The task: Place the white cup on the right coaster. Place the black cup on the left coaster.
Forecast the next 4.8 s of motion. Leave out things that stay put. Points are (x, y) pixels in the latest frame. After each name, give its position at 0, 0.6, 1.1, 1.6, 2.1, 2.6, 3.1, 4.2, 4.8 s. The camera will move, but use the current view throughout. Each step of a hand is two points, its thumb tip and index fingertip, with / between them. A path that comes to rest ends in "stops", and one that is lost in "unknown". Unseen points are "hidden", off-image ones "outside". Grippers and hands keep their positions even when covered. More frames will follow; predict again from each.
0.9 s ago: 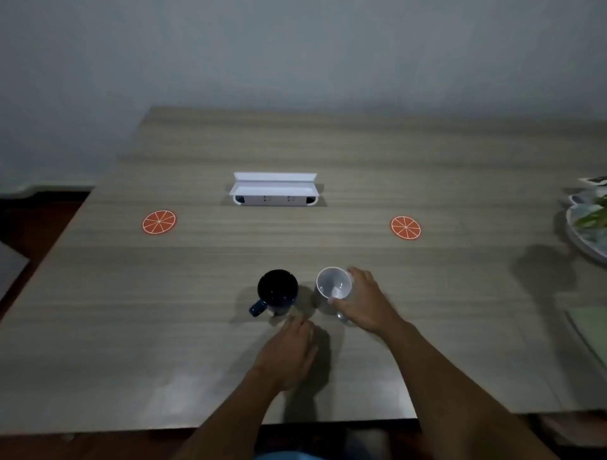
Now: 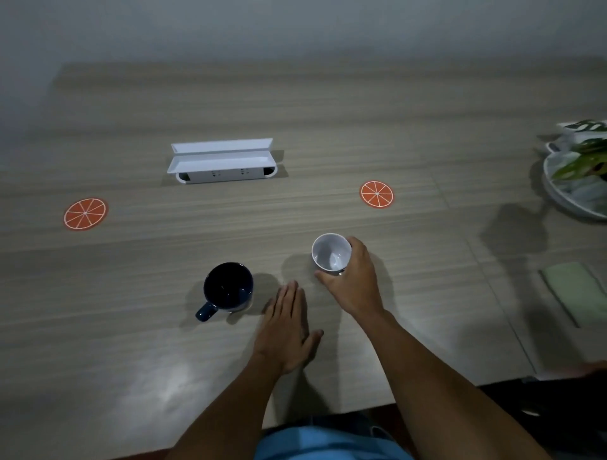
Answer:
white cup: (331, 256) (391, 186) (386, 180) stops
left hand: (324, 325)/(296, 284) (349, 255)/(329, 227) (345, 254)/(328, 228) (345, 253)/(327, 228) (344, 254)/(327, 229) (344, 254)/(327, 229) (338, 263)/(322, 238) (222, 323)/(194, 308) (213, 306)/(210, 317)
right hand: (314, 275)/(343, 241) (372, 191)/(402, 175) (369, 183)/(398, 169) (371, 183)/(401, 169) (370, 186)/(398, 174) (372, 191)/(394, 181) (376, 243)/(390, 233) (276, 331)/(298, 287) (257, 341)/(285, 292)

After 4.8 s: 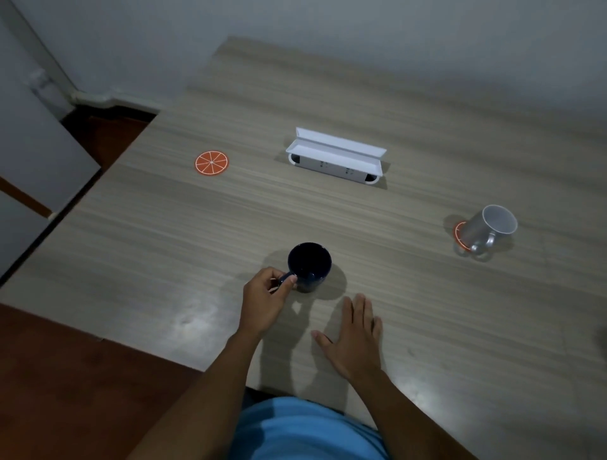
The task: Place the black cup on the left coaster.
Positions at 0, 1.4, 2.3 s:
black cup: (309, 266) (202, 139) (204, 140)
left hand: (293, 279)/(286, 287) (188, 143)/(187, 151) (191, 153)/(186, 155)
right hand: (315, 326)/(351, 294) (223, 270)/(262, 245) (222, 268)/(261, 241)

